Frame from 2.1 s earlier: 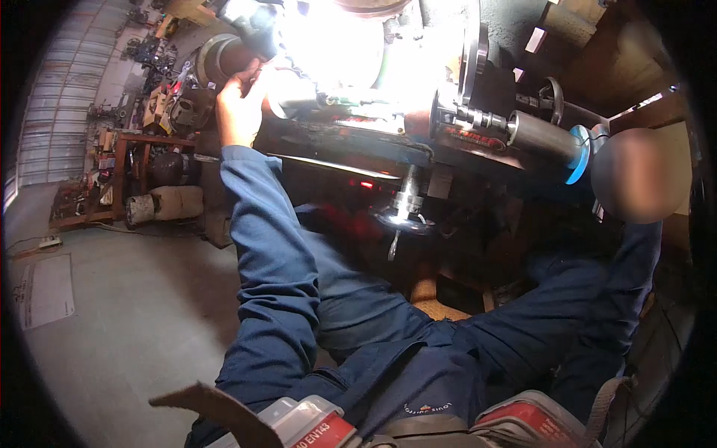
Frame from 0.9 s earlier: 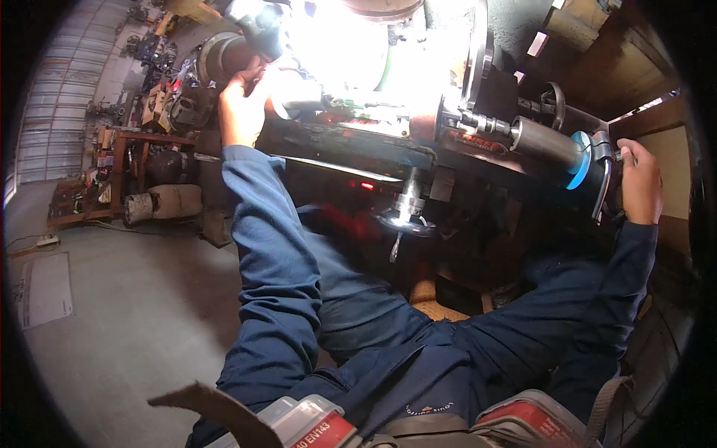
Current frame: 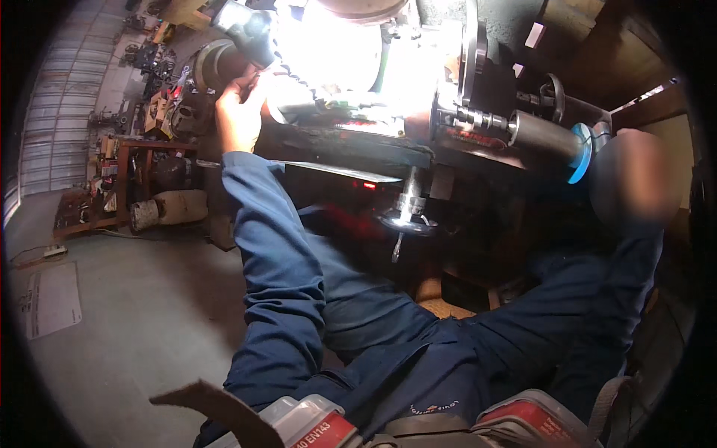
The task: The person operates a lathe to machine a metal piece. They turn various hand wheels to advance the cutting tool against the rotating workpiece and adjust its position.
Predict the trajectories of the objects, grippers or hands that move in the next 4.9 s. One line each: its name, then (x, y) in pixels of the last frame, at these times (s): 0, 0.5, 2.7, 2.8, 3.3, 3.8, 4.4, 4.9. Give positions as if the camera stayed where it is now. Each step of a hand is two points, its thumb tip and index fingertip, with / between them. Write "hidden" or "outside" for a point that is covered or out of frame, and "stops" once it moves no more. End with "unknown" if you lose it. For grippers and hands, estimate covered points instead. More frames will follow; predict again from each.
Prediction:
right hand: (626, 135)/(622, 133) (618, 129)/(614, 131) (627, 135)/(624, 133) (629, 137)/(625, 133) (636, 156)/(634, 140) (639, 171)/(638, 155) (641, 167)/(639, 149) (638, 181)/(638, 164)

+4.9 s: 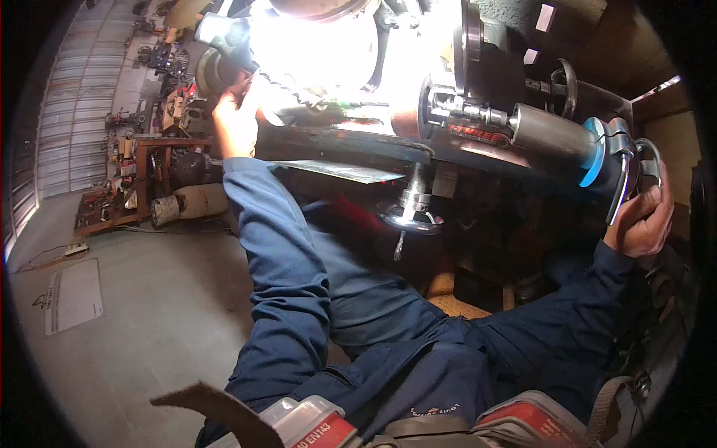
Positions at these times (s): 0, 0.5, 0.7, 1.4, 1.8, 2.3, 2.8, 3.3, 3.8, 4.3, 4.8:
right hand: (655, 181)/(655, 160) (648, 200)/(654, 180) (638, 200)/(652, 181) (648, 191)/(660, 172) (653, 172)/(655, 147) (649, 147)/(649, 128) (642, 127)/(640, 122) (641, 127)/(637, 127) (652, 157)/(650, 138) (649, 193)/(655, 173) (638, 201)/(657, 189)

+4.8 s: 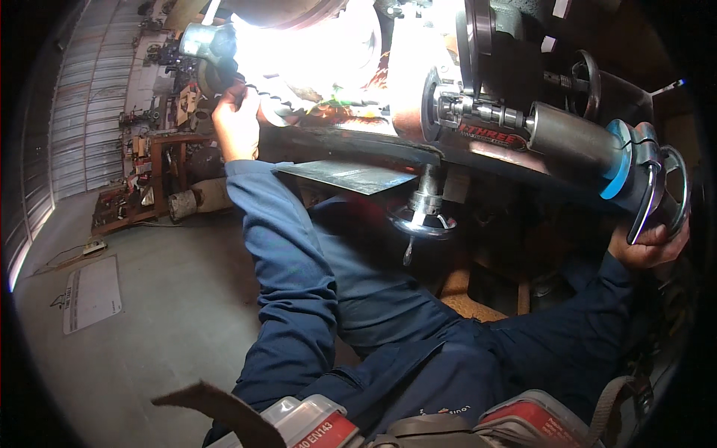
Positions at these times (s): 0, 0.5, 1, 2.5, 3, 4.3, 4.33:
right hand: (665, 225)/(685, 214) (655, 217)/(677, 228) (667, 217)/(682, 211) (688, 193)/(689, 168) (681, 160)/(680, 140) (689, 173)/(687, 151) unknown

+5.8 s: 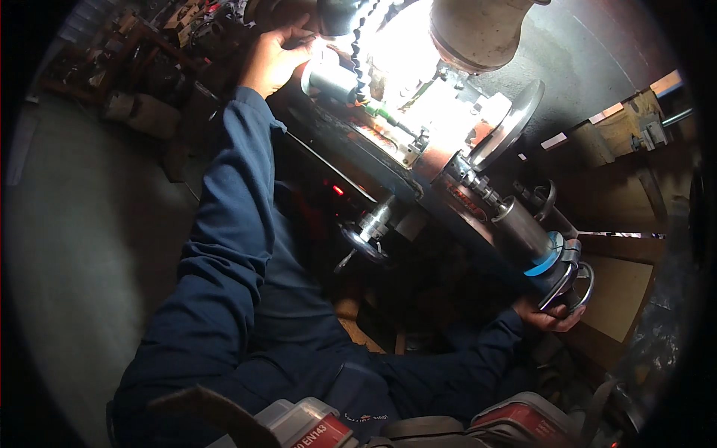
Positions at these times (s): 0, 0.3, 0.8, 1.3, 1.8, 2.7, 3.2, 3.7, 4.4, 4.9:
right hand: (564, 311)/(582, 306) (583, 300)/(595, 290) (595, 276)/(598, 264) (586, 297)/(594, 285) (563, 311)/(581, 317) (592, 286)/(595, 271) (590, 296)/(595, 282) (595, 270)/(597, 260) (585, 301)/(591, 290) (576, 306)/(586, 302)

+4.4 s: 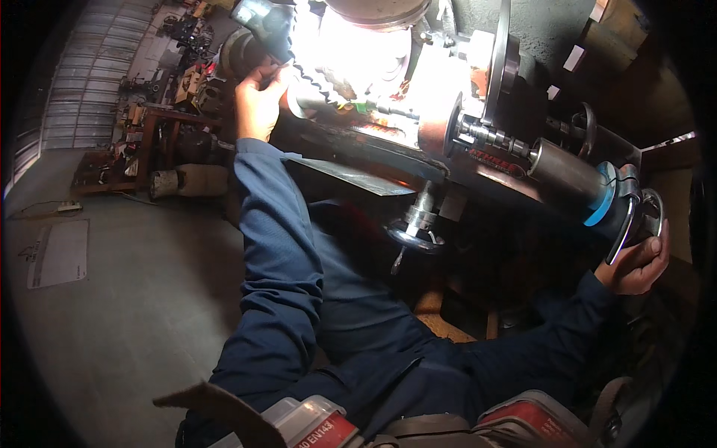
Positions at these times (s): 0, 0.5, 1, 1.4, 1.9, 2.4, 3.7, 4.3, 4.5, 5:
chrome spoked hand wheel: (648, 222) (647, 224) (645, 217) (649, 225) (645, 226) (649, 225) (649, 224) (656, 227) (659, 231) (666, 228)
left hand: (281, 75)/(283, 71) (288, 73)/(282, 70) (288, 74)/(284, 71) (287, 74)/(283, 70) (288, 72)/(284, 69) (290, 71)/(285, 63) (269, 61)/(284, 58) (271, 70)/(273, 68) (277, 70)/(277, 67) (288, 67)/(289, 64)
right hand: (659, 238)/(664, 222) (651, 247)/(662, 238) (663, 196)/(662, 182) (650, 258)/(666, 239) (632, 263)/(652, 254) (654, 247)/(664, 229) (663, 184)/(657, 170) (671, 191)/(665, 177) (671, 186)/(664, 174) (663, 166)/(657, 166)

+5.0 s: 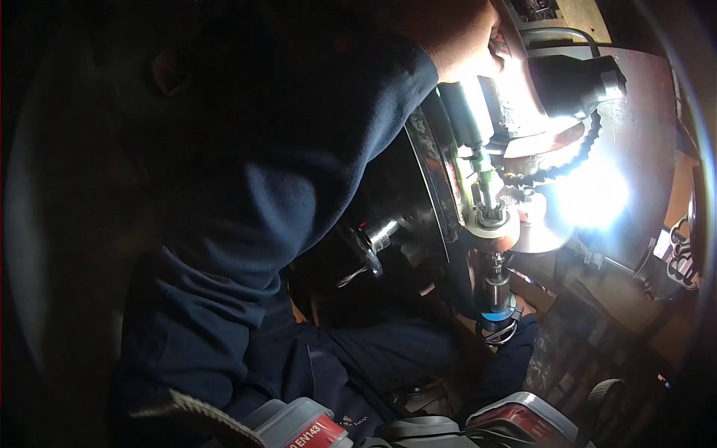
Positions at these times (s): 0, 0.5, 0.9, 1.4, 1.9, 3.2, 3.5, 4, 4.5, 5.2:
left hand: (478, 32)/(472, 24) (487, 36)/(478, 32) (495, 47)/(477, 29) (496, 47)/(488, 20) (456, 19)/(458, 4) (455, 9)/outside (461, 20)/(456, 1) (457, 17)/(450, 1) (463, 21)/(456, 4) (423, 243)/(423, 224)
right hand: (520, 302)/(514, 297) (516, 311)/(512, 306) (519, 326)/(521, 319) (505, 338)/(513, 334) (478, 317)/(494, 337) (480, 329)/(497, 337) (505, 333)/(516, 328) (513, 308)/(510, 302) (524, 325)/(529, 319) (509, 339)/(518, 331)

